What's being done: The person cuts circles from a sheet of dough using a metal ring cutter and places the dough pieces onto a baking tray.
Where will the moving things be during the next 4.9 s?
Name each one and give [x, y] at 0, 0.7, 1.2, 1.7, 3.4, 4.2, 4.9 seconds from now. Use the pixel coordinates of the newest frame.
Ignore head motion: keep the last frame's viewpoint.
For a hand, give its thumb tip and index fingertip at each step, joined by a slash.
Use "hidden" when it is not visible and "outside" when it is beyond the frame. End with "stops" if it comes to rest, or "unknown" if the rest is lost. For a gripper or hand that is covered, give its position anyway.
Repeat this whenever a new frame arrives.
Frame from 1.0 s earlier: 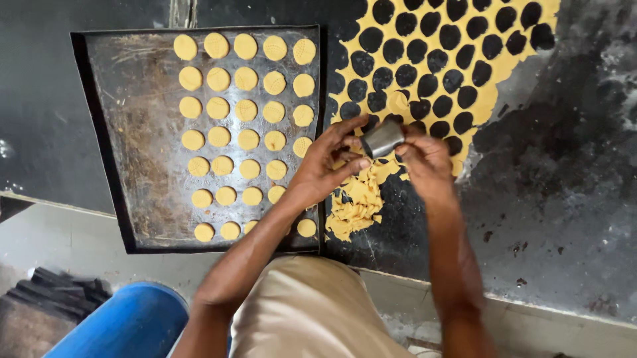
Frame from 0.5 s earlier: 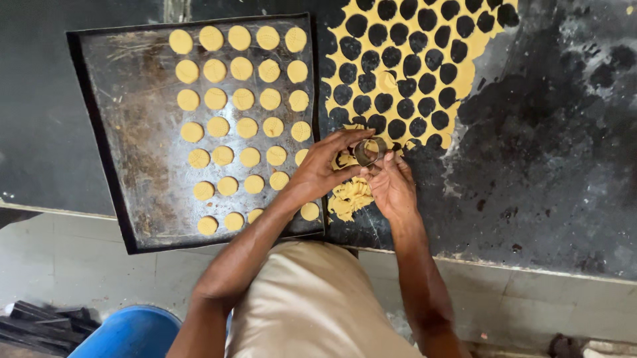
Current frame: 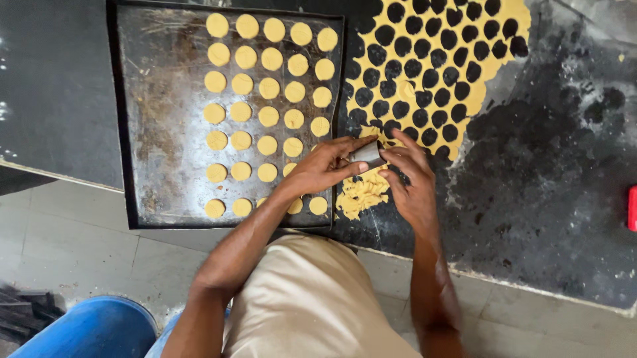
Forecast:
metal ring cutter: [366, 156] [441, 107] [455, 66] [469, 24] [454, 2] [345, 64] [325, 59]
left hand: [365, 168]/[370, 136] [317, 145]/[323, 132] [273, 145]/[276, 134] [183, 146]/[186, 137] [184, 37]/[171, 19] [200, 74]/[184, 45] [183, 73]/[169, 51]
right hand: [381, 171]/[384, 156] [449, 118]/[443, 111] unknown

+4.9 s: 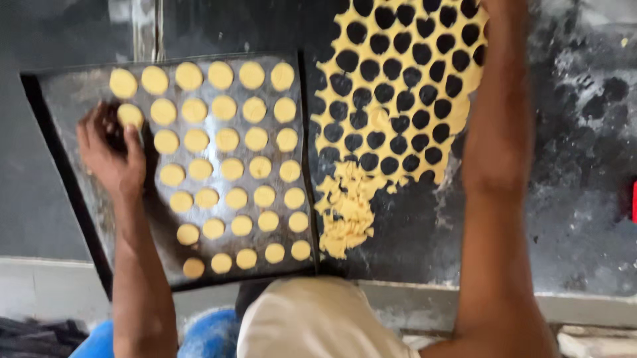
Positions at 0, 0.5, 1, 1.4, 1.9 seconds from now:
metal ring cutter: [280, 97] [264, 94] [204, 130] [317, 249] [295, 246]
dark metal baking tray: [184, 174] [184, 174] [184, 174] [184, 174] [183, 191]
left hand: [126, 132]/[104, 112] [101, 126]/[99, 111] [147, 153]/[127, 131] [104, 206]/[46, 185] [81, 253]/[73, 234]

